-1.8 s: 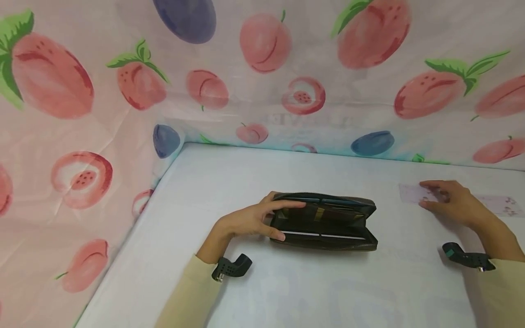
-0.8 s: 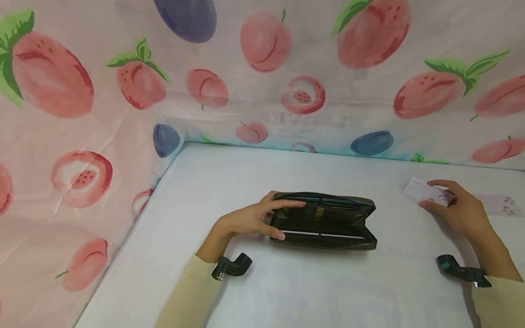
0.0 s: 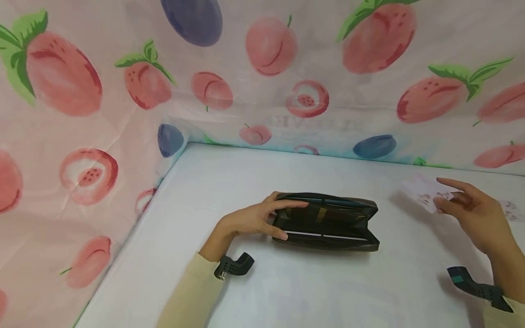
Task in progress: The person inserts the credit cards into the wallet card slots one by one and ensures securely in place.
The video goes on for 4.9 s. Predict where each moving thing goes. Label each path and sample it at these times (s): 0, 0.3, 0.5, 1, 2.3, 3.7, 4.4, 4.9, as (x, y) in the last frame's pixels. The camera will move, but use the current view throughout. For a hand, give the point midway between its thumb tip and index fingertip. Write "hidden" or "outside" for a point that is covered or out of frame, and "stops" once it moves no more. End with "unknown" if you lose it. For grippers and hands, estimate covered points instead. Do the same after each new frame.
pale pink patterned card: (427, 193) (414, 190) (391, 197) (359, 216) (318, 240) (300, 239) stops
right hand: (436, 187) (424, 188) (406, 194) (375, 214) (337, 250) (316, 252) (309, 248) (311, 244)

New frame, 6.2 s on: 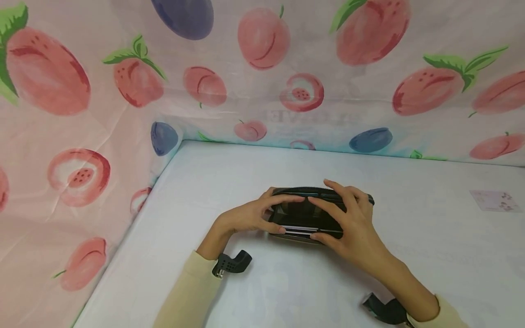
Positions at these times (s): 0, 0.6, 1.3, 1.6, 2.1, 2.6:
right hand: (310, 218) (314, 216) (313, 216) (313, 216) (313, 215) (340, 200)

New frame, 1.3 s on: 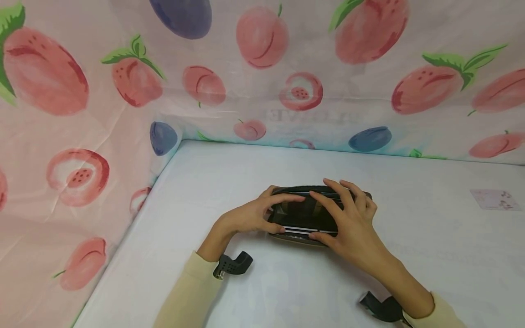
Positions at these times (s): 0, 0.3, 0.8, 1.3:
right hand: (312, 215) (312, 215) (313, 214) (339, 199)

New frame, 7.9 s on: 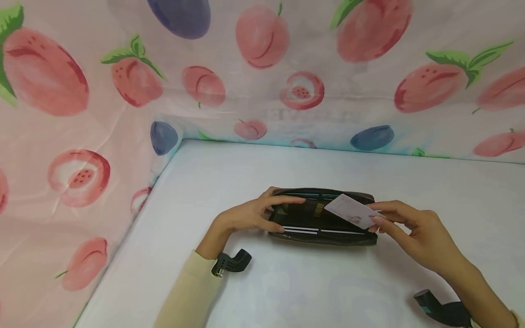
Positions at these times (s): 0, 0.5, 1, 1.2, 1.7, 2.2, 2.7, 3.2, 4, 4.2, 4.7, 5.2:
pale pink patterned card: (353, 211) (341, 226) (336, 233) (336, 239) (341, 242) (344, 239) (343, 239) stops
right hand: (373, 219) (363, 232) (354, 237) (353, 239) (363, 247) (368, 245) (368, 246) (364, 245) (360, 245) (357, 246) (359, 243) (361, 240)

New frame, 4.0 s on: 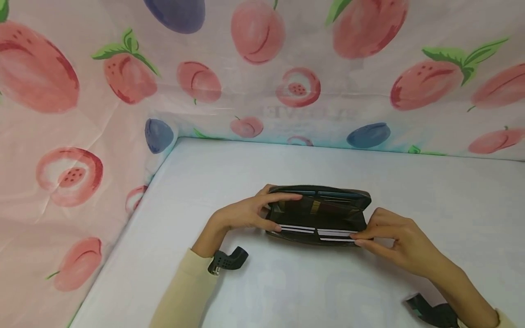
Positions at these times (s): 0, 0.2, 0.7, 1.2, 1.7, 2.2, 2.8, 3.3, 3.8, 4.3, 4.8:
olive green zip wallet: (318, 216) (318, 217) (319, 216) (319, 216) (318, 216) (318, 217) (318, 218) (319, 213) (319, 212) (320, 202) (319, 199)
left hand: (291, 214) (292, 214) (292, 215) (292, 215) (292, 215) (292, 216) (292, 216) (290, 218) (287, 214) (285, 198) (285, 187)
right hand: (355, 243) (353, 244) (355, 241) (357, 238) (356, 235) (356, 234) (355, 234) (363, 223) (360, 217) (361, 206) (358, 194)

